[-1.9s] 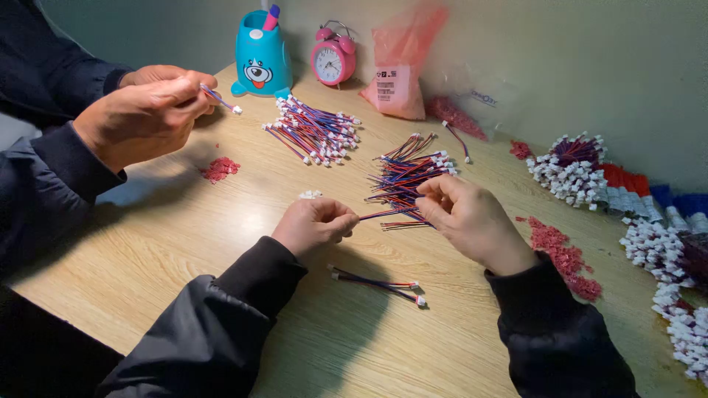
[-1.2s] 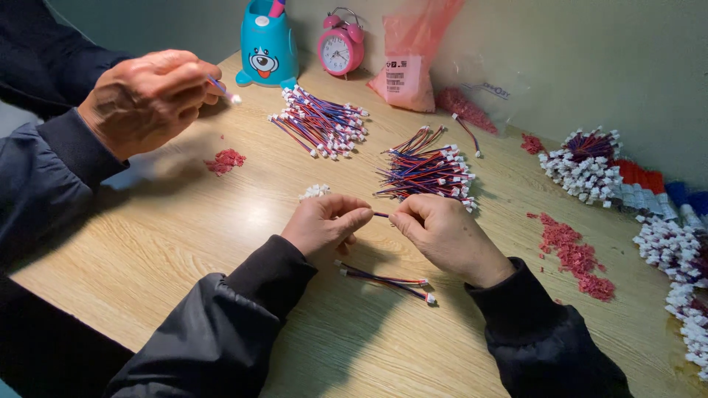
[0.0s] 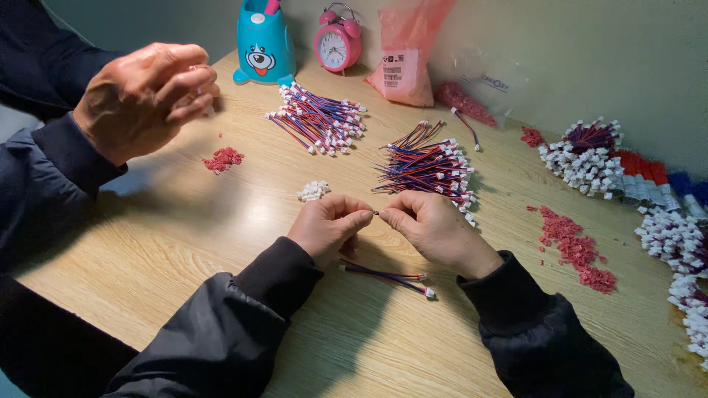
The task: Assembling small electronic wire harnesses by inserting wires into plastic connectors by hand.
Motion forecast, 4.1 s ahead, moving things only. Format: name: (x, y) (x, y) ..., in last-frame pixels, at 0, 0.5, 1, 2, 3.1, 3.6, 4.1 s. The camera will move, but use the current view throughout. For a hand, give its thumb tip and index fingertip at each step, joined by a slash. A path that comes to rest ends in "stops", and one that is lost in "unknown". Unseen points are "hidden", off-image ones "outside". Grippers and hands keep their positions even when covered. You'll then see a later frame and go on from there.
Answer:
left hand: (370, 217)/(367, 212) (370, 214)/(368, 212) (370, 211)/(368, 213) (334, 188)/(333, 185) (337, 198)/(329, 195) (364, 210)/(361, 208) (359, 217)/(362, 208)

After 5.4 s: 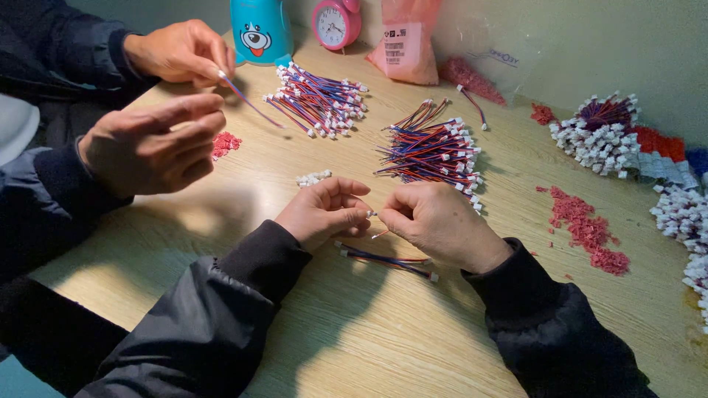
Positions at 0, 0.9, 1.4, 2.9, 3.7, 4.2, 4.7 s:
red, blue and black wire harness: (378, 217) (378, 211) (379, 213) (415, 266) (398, 236) (377, 204) (378, 205)
small white plastic connector: (370, 213) (368, 206) (370, 209) (399, 249) (384, 227) (369, 203) (370, 205)
left hand: (369, 215)/(367, 192) (366, 205)/(363, 188) (369, 209)/(364, 190) (396, 254)/(391, 221) (379, 227)/(375, 206) (365, 204)/(362, 189) (365, 206)/(363, 190)
right hand: (381, 217)/(392, 222) (382, 209)/(384, 217) (379, 210)/(389, 217) (419, 263)/(425, 273) (403, 245)/(399, 245) (386, 209)/(390, 209) (386, 207)/(393, 209)

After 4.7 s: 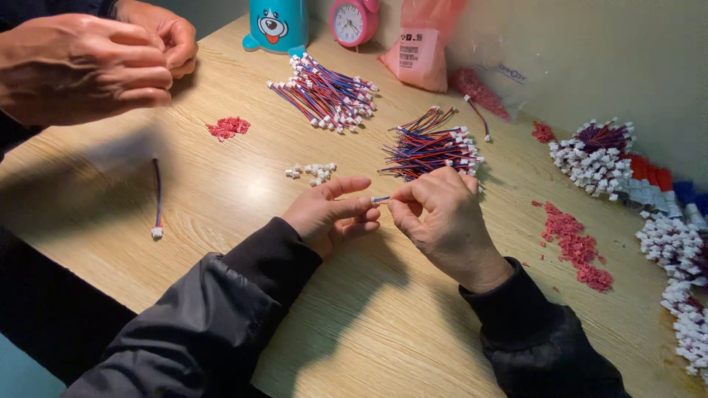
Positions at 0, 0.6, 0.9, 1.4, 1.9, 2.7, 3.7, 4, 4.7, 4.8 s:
red, blue and black wire harness: (383, 199) (385, 201) (384, 202) (381, 205) (367, 214) (357, 264) stops
red, blue and black wire harness: hidden hidden hidden hidden hidden hidden (441, 180) (432, 176) (414, 189) (409, 191)
small white plastic connector: (373, 200) (377, 202) (377, 203) (378, 205) (327, 206) hidden hidden hidden (311, 251) (311, 251)
left hand: (368, 200)/(367, 184) (371, 203)/(366, 186) (371, 203)/(367, 185) (373, 204)/(368, 186) (323, 208)/(325, 187) (385, 220)/(393, 210) (388, 212)/(399, 190) (425, 185)/(433, 139) (364, 190)/(363, 201) (361, 196)/(363, 198)
right hand: (390, 201)/(397, 204) (391, 202)/(398, 208) (393, 200)/(399, 208) (385, 203)/(390, 211) (487, 178)/(484, 172) (453, 199)/(454, 187) (494, 183)/(500, 173) (468, 191)/(475, 168) (463, 195)/(469, 190) (453, 194)/(453, 186)

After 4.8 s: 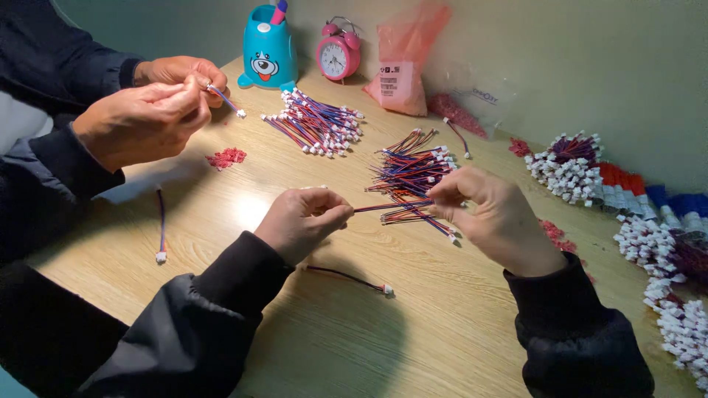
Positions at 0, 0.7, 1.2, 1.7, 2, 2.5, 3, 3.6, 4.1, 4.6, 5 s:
red, blue and black wire harness: (392, 206) (369, 214) (365, 215) (365, 221) (372, 219) (368, 226) (371, 227) (368, 225) (369, 228) stops
left hand: (349, 213)/(351, 215) (350, 212)/(351, 205) (354, 212)/(355, 216) (355, 215)/(356, 217) (337, 203)/(338, 200) (286, 199)/(285, 196) (348, 218)/(347, 206) (353, 223)/(354, 218) (356, 227)/(356, 220) stops
right hand: (430, 206)/(430, 199) (379, 220)/(378, 223) (371, 219)/(371, 222) (372, 226)/(368, 225) (378, 221)/(378, 222) (376, 230)/(376, 231) (377, 231)/(375, 232) (376, 230)/(374, 230) (372, 231)/(376, 235) (370, 231)/(376, 236) (368, 229)/(370, 236)

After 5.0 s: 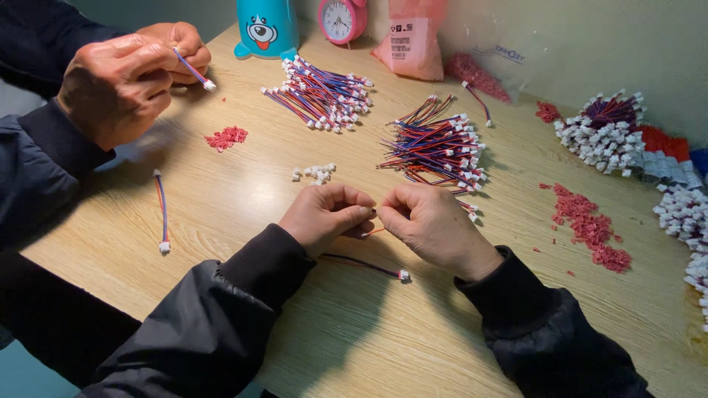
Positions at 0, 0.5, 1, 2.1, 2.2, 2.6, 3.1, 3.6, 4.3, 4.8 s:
red, blue and black wire harness: (376, 212) (374, 201) (377, 202) (364, 250) (364, 253) stops
red, blue and black wire harness: hidden hidden hidden (436, 193) (436, 193) (435, 187) (432, 167) (407, 204) (394, 192) (360, 204)
small white plastic connector: (373, 209) (365, 200) (366, 202) (324, 243) (320, 246) hidden hidden hidden (320, 249) (320, 249)
left hand: (371, 211)/(372, 202) (363, 199)/(364, 193) (364, 202)/(365, 196) (323, 243)/(329, 238) (321, 243)/(329, 238) (371, 219)/(380, 211) (369, 186)/(381, 153) (403, 208)/(403, 205) (355, 202)/(358, 202) (352, 204)/(354, 205)
right hand: (381, 211)/(383, 218) (374, 215)/(376, 212) (380, 202)/(387, 204) (471, 213)/(477, 204) (463, 216)/(476, 204) (457, 188)/(454, 186) (474, 162)/(473, 160) (416, 205)/(404, 201) (434, 185)/(433, 193) (361, 202)/(359, 198)

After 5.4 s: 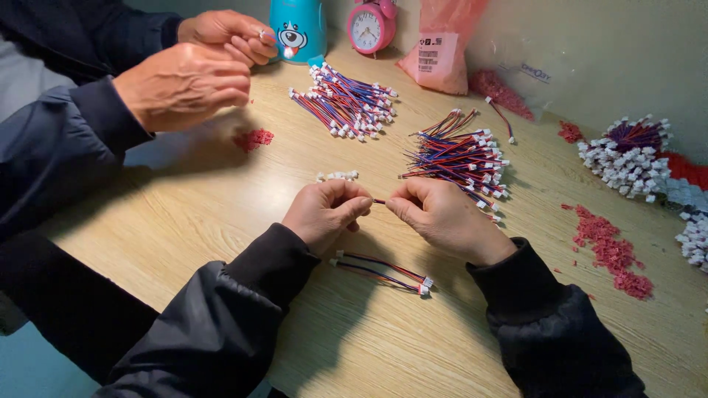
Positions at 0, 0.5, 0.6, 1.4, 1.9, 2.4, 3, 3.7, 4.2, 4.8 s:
left hand: (370, 204)/(370, 197) (368, 200)/(368, 199) (367, 203)/(368, 199) (369, 199)/(368, 195) (370, 204)/(368, 203) (344, 198)/(344, 191) (338, 197)/(337, 185) (360, 183)/(363, 184) (364, 189)/(370, 195) (363, 188)/(368, 194)
right hand: (391, 203)/(388, 203) (390, 198)/(386, 189) (387, 201)/(380, 199) (385, 206)/(387, 208) (384, 216)/(383, 216) (391, 207)/(387, 209) (392, 209)/(391, 212) (386, 208)/(387, 209) (383, 205)/(385, 208) (387, 201)/(388, 204)

